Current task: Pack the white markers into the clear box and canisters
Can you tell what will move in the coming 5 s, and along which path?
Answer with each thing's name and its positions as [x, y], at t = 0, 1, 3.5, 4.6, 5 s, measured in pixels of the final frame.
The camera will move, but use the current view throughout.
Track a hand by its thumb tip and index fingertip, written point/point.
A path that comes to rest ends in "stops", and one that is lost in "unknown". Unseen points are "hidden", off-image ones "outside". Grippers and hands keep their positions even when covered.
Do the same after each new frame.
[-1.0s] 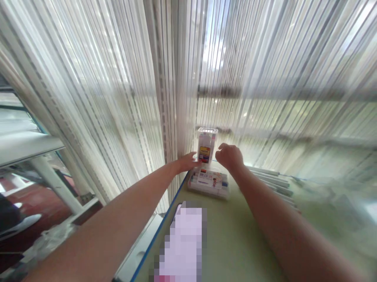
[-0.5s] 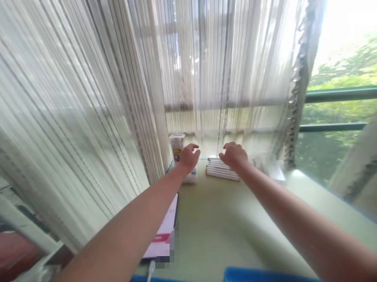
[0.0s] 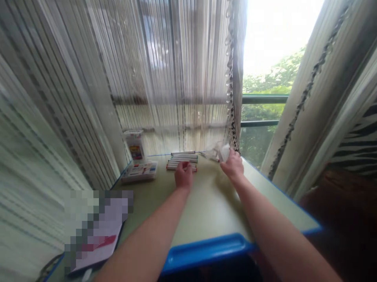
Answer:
clear plastic marker box with hinged lid: [220, 152] [188, 152] [183, 160] [186, 158] [186, 158]
white marker with red cap: [204, 155] [204, 155] [188, 165] [189, 166] [185, 168]
right hand: [223, 162]/[229, 150] [195, 167]/[201, 150] [189, 170]/[191, 158] [192, 171]/[185, 167] [188, 171]/[184, 169]

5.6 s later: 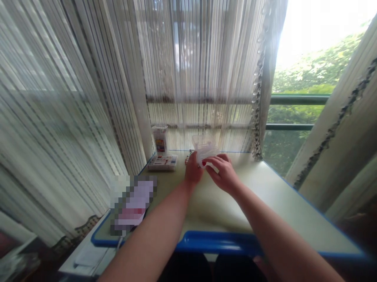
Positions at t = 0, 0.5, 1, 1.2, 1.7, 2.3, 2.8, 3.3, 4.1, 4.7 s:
white marker with red cap: [204, 162] [204, 162] [203, 162] [200, 160] [198, 159] stops
white marker with orange cap: hidden hidden hidden [206, 167] [206, 167] [207, 169] [209, 169] [209, 171] [209, 171] [223, 155]
left hand: [201, 163]/[202, 154] [201, 164]/[201, 153] [201, 162]/[200, 153] [199, 161]/[199, 151] [197, 160]/[197, 151] [198, 159]/[198, 152] [198, 159]/[196, 151] stops
right hand: [206, 167]/[202, 162] [207, 167]/[202, 161] [211, 164]/[206, 155] [225, 156]/[222, 149] [215, 172]/[210, 168] [216, 173]/[213, 171] [217, 172]/[215, 171] [218, 172]/[216, 171] [218, 173]/[216, 172] [230, 151]/[231, 149]

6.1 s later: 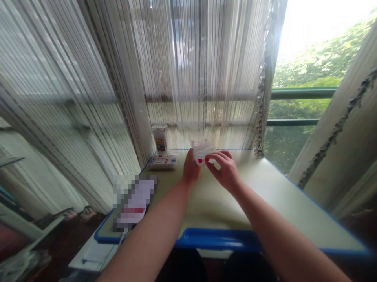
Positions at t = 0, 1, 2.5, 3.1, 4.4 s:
right hand: [208, 162]/[205, 159] [208, 163]/[205, 162] [209, 163]/[205, 161] [219, 159]/[217, 152] [239, 146]/[244, 141]

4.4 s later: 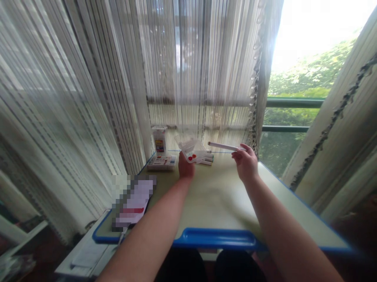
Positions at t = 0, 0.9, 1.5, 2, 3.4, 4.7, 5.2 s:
clear plastic marker box with hinged lid: hidden [197, 152] [196, 151] hidden [203, 154] stops
white marker with red cap: hidden [195, 159] [196, 158] hidden [200, 162] stops
white marker with orange cap: hidden [198, 158] [199, 158] hidden [204, 162] stops
white marker with brown cap: [227, 147] [222, 151] [220, 153] [209, 159] [208, 160] [213, 161] [210, 162]
right hand: [238, 150]/[242, 145] [233, 147]/[238, 144] [224, 154]/[230, 147] [208, 164]/[207, 159] [208, 166]/[207, 158] [210, 165]/[208, 160] [211, 165]/[208, 161]

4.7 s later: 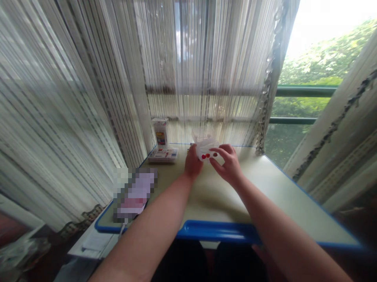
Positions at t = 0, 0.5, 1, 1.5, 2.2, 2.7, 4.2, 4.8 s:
clear plastic marker box with hinged lid: [207, 148] [206, 149] [204, 148] [200, 145] [199, 144] [197, 142] [194, 142] [197, 143]
white marker with red cap: [204, 156] [204, 157] [200, 154] [197, 150] [196, 150] [194, 149] [192, 150] [196, 151]
white marker with orange cap: [207, 155] [208, 156] [204, 153] [201, 150] [200, 149] [198, 149] [196, 149] [200, 150]
white marker with brown cap: [215, 154] [212, 155] [208, 153] [204, 149] [204, 148] [202, 147] [200, 147] [203, 149]
white marker with yellow cap: hidden hidden hidden [207, 157] [206, 158] [208, 161] [226, 146] [228, 154]
left hand: [205, 154]/[202, 147] [206, 153]/[202, 147] [204, 152]/[202, 145] [195, 151]/[196, 146] [194, 151]/[195, 146] [192, 150]/[194, 145] [195, 152]/[192, 145] [196, 151]/[195, 145]
right hand: [212, 158]/[209, 152] [213, 158]/[210, 154] [219, 154]/[218, 146] [211, 165]/[210, 156] [215, 163]/[214, 158] [220, 165]/[217, 157] [222, 151]/[226, 150] [222, 151]/[227, 150]

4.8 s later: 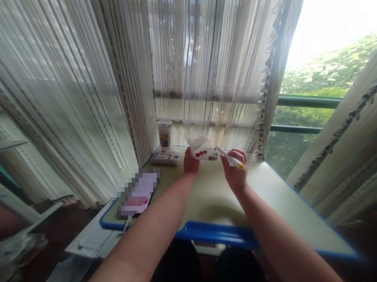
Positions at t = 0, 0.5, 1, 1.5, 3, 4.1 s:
clear plastic marker box with hinged lid: [200, 146] [203, 149] [204, 149] [205, 149] [205, 150] [208, 155]
white marker with yellow cap: [230, 158] [225, 161] [219, 155] [218, 154] [216, 156] hidden
right hand: [224, 155]/[228, 154] [216, 159]/[220, 157] [216, 158]/[214, 153] [216, 158]/[214, 152] [217, 159]/[215, 154] [216, 164]/[213, 151]

